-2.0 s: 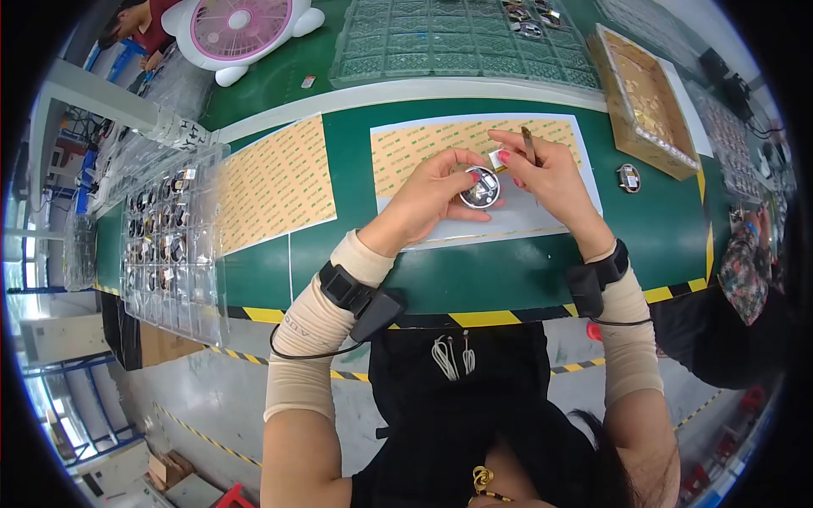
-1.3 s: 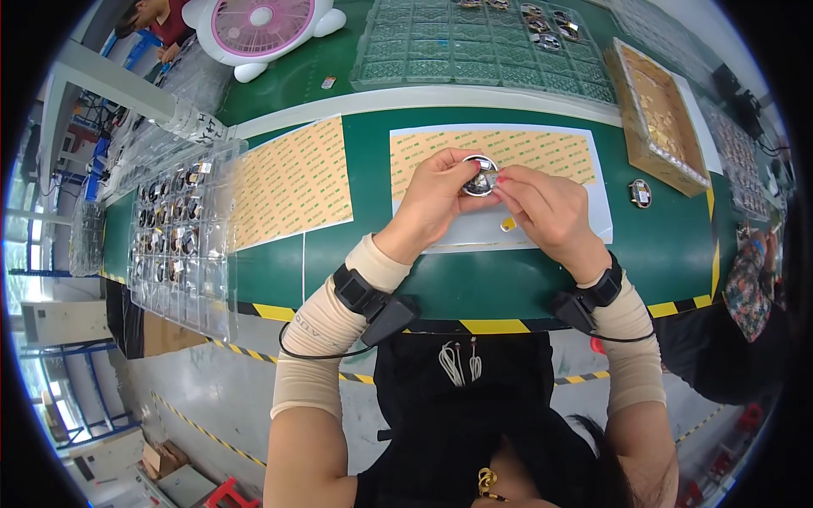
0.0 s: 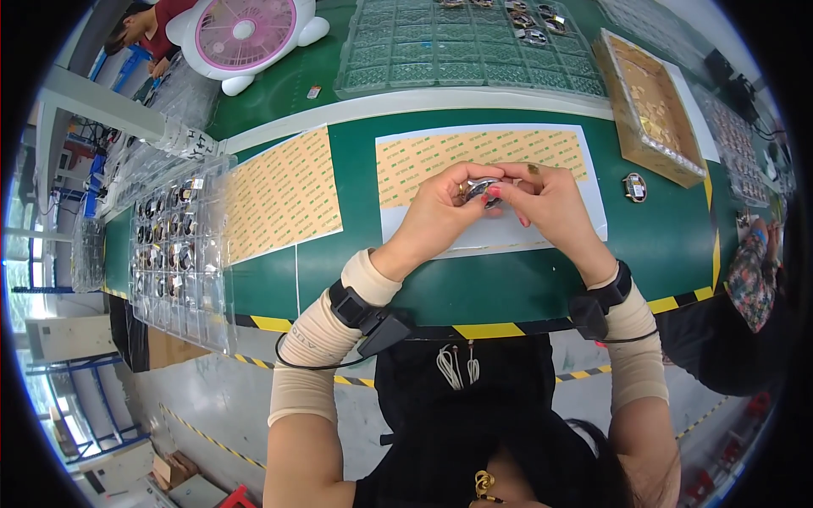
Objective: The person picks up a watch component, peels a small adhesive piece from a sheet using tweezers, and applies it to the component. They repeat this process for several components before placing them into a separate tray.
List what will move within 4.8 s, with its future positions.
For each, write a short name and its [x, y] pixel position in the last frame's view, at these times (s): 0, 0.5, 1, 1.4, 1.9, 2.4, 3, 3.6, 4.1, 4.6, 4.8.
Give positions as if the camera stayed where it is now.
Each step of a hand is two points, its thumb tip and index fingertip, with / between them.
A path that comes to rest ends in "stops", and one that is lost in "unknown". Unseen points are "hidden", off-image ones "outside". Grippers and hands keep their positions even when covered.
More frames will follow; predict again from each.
metal tweezers: [528, 174] [516, 174] [506, 172] [516, 191] [496, 172] [500, 177] [504, 183] [502, 181] [503, 194] [496, 199] [503, 196]
round silver watch case: [481, 192] [480, 191] [480, 188] [494, 198] [474, 173] [638, 179] stops
round rose-gold watch case: [452, 3] [452, 3] [452, 3] [452, 3] [452, 3] [452, 3] [452, 3] [452, 3] outside outside hidden
round rose-gold watch case: [481, 3] [481, 3] [481, 3] [481, 3] [481, 3] [481, 3] [481, 3] [481, 3] [481, 3] [481, 3] outside
small tan adhesive piece: hidden hidden hidden hidden hidden hidden [449, 194] [447, 202] [440, 228] [434, 231] [443, 224]
left hand: [484, 197]/[500, 174] [480, 199]/[494, 174] [465, 167]/[492, 168] [472, 179]/[499, 182] [448, 158]/[478, 157] [485, 175]/[507, 177] [419, 236]/[417, 206] [416, 215]/[423, 183] [436, 2]/[433, 6] outside outside
right hand: [498, 190]/[490, 177] [493, 193]/[492, 190] [487, 191]/[494, 183] [491, 204]/[504, 197] [480, 182]/[494, 160] [626, 189]/[642, 180] [513, 169]/[499, 174] [521, 162]/[506, 165] [502, 183]/[486, 189] [498, 185]/[479, 194] [505, 185]/[487, 192]

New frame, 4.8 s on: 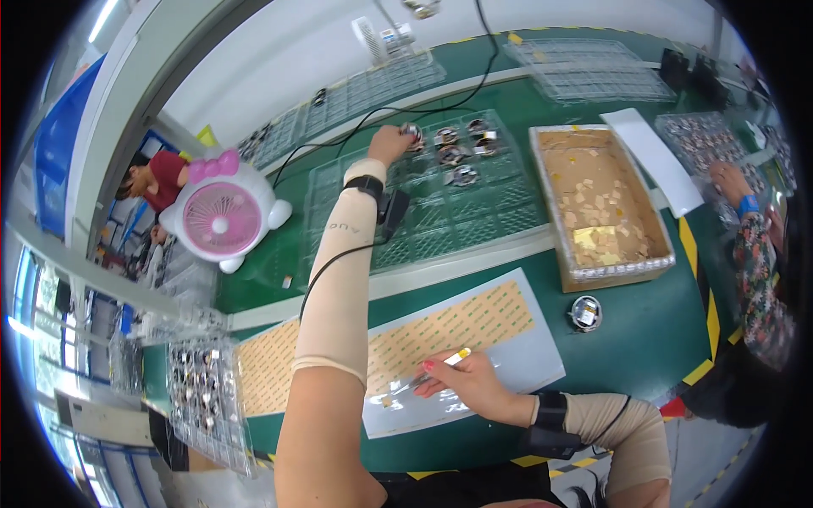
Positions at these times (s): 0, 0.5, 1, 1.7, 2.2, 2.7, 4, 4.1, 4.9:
metal tweezers: [432, 372] [416, 375] [408, 370] [408, 373] [411, 373] [467, 299] [421, 388] [421, 387] hidden
round rose-gold watch case: [413, 137] [410, 140] [398, 141] [395, 133] [336, 323] [347, 326] stops
small tan adhesive piece: [386, 401] hidden hidden hidden [380, 407] [385, 315] hidden hidden hidden
left hand: [410, 133]/[400, 138] [404, 141]/[394, 143] [388, 142]/[385, 140] [391, 138]/[390, 139] [333, 324]/[336, 318] [373, 362]/[383, 341] [372, 367]/[393, 358] [371, 367]/[392, 359] [370, 365]/[399, 360]
right hand: [430, 364]/[419, 370] [412, 361]/[404, 372] [402, 361]/[396, 372] [403, 364]/[399, 377] [404, 365]/[398, 371] [481, 294]/[460, 286] [418, 387]/[411, 381] [416, 387]/[410, 381] [584, 244]/[582, 222]

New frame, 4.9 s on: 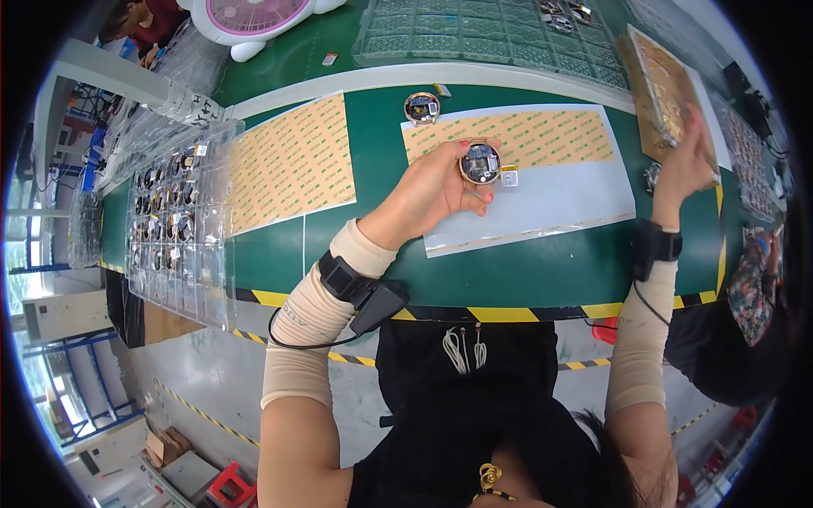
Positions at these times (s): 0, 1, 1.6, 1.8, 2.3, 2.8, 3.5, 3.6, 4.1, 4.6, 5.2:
metal tweezers: hidden [530, 186] [517, 204] [513, 203] [515, 195] [541, 163] [534, 166] [534, 172] hidden hidden [703, 197]
round rose-gold watch case: [480, 164] [480, 173] [470, 163] [473, 157] [473, 158] [494, 166] [507, 163] [507, 172] [496, 176] [504, 170] [663, 180]
left hand: [463, 145]/[498, 151] [483, 161]/[486, 152] [469, 147]/[467, 143] [469, 145]/[468, 139] [472, 153]/[468, 136] [484, 159]/[494, 137] [490, 162]/[515, 149] [493, 171]/[516, 157] [481, 178]/[502, 160] [476, 155]/[500, 142] [478, 146]/[498, 136]
right hand: [691, 121]/[691, 106] [529, 175]/[508, 151] [504, 178]/[494, 161] [496, 180]/[486, 163] [499, 171]/[489, 150] [512, 164]/[508, 131] [510, 171]/[505, 155] [512, 178]/[507, 163] [509, 178]/[504, 166] [509, 189]/[527, 169] [721, 171]/[704, 164]

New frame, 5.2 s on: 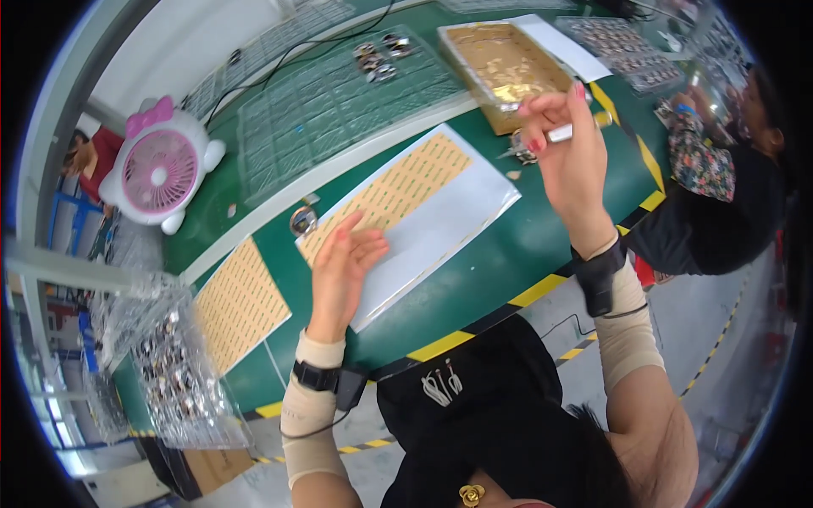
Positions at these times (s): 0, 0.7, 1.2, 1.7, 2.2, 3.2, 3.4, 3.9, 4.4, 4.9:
metal tweezers: [549, 137] [522, 176] [466, 198] [398, 225] [407, 204] [413, 198] [409, 217] [421, 208] [429, 211] [419, 223]
round rose-gold watch case: [304, 222] [304, 222] [304, 222] [304, 222] [305, 217] [359, 222] [356, 221] [360, 225] [369, 229] [369, 236]
small tan adhesive piece: hidden hidden hidden [356, 265] [357, 235] [358, 227] hidden hidden hidden [364, 241]
left hand: [345, 231]/[364, 211] [362, 292]/[351, 264] [368, 305]/[353, 276] [364, 304]/[345, 278] [311, 235]/[296, 229] [353, 217]/[370, 204] [356, 220]/[367, 204] [362, 226]/[369, 208] [363, 225]/[374, 210] [351, 215]/[378, 216]
right hand: [550, 99]/[530, 108] [501, 178]/[497, 173] [497, 56]/[504, 58] [388, 226]/[383, 227] [404, 198]/[391, 197] [404, 193]/[399, 192] [402, 215]/[394, 208] [416, 211]/[406, 205] [420, 214]/[410, 206] [409, 230]/[400, 226]

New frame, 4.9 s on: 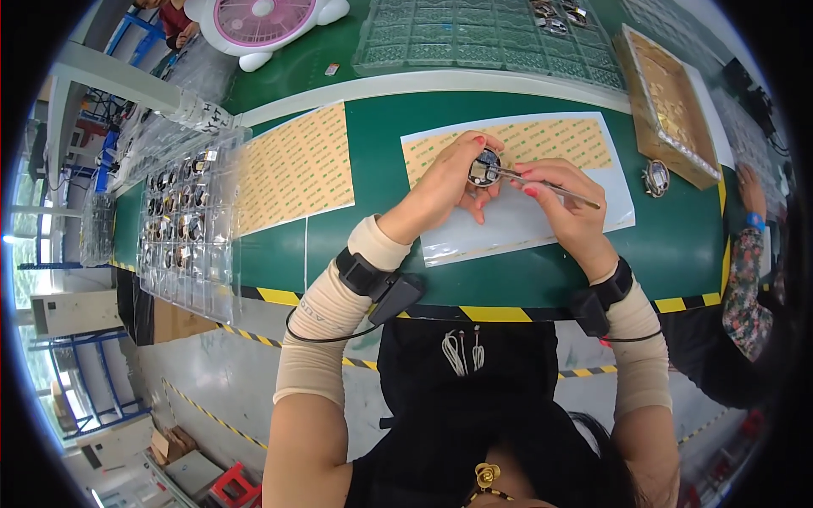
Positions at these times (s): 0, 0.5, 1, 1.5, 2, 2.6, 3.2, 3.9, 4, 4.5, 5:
metal tweezers: [546, 185] [606, 143] [688, 103] [627, 139] [541, 189] [519, 200] [552, 159] hidden hidden hidden hidden
round rose-gold watch case: [483, 168] [494, 169] [483, 162] [493, 170] [491, 158] [486, 155] [500, 160] [517, 180] [517, 183] [515, 187] [656, 172]
small tan adhesive piece: [479, 170] [539, 131] hidden hidden hidden hidden hidden hidden hidden hidden hidden
left hand: [476, 136]/[499, 153] [480, 139]/[509, 160] [473, 137]/[506, 145] [490, 154]/[505, 149] [484, 144]/[499, 141] [487, 153]/[491, 135] [506, 170]/[511, 144] [498, 171]/[523, 162] [494, 178]/[518, 168] [489, 155]/[506, 148] [500, 164]/[511, 151]
right hand: [532, 186]/[526, 176] [613, 134]/[598, 119] [675, 111]/[676, 94] [526, 175]/[501, 137] [529, 170]/[521, 147] [508, 170]/[503, 157] [517, 167]/[515, 151] [518, 184]/[523, 173] [516, 185]/[522, 176] [514, 190]/[530, 165] [645, 181]/[664, 182]

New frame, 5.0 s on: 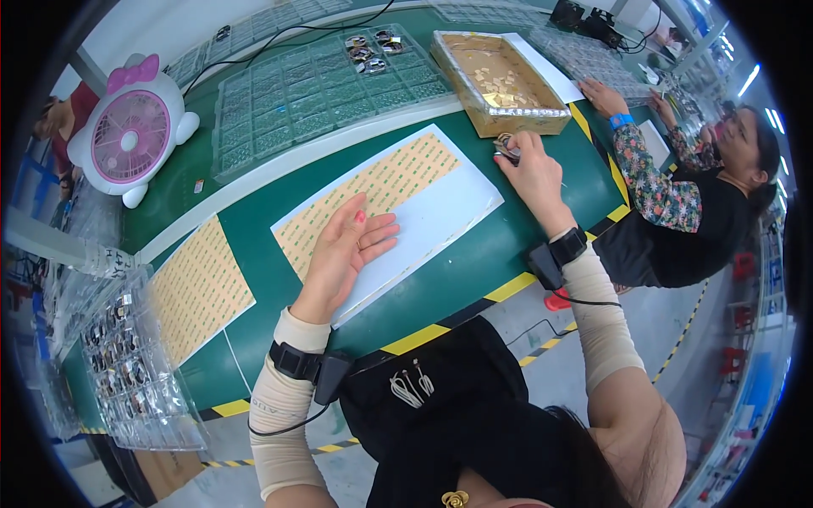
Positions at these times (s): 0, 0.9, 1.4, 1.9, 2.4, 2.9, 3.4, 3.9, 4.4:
metal tweezers: hidden [406, 232] [405, 232] [384, 224] [360, 216] [351, 233] [392, 186] [372, 207] [369, 187]
round rose-gold watch case: [508, 146] [529, 147] stops
round metal watch case: [372, 65] [375, 67] [361, 62] [323, 170] [299, 202] [301, 203] [312, 207] [314, 209] [321, 210]
partly used adhesive sheet: [387, 218] [387, 218] [387, 218] [387, 218] [387, 218] [366, 241] [387, 215] [394, 225] [394, 225]
small tan adhesive piece: hidden hidden hidden hidden hidden hidden hidden [331, 251] [315, 217]
left hand: [358, 214]/[368, 197] [360, 68]/[367, 63] [361, 61]/[358, 58] [309, 162]/[332, 160] [275, 198]/[299, 184] [279, 198]/[299, 183] [287, 196]/[310, 186] [291, 199]/[313, 188] [302, 201]/[320, 187]
right hand: [501, 159]/[518, 149] [375, 234]/[386, 222] [378, 236]/[382, 226] [412, 164]/[410, 159] [359, 202]/[353, 209] [343, 224]/[334, 231] [379, 176]/[374, 192] [369, 190]/[359, 199] [366, 175]/[352, 182]

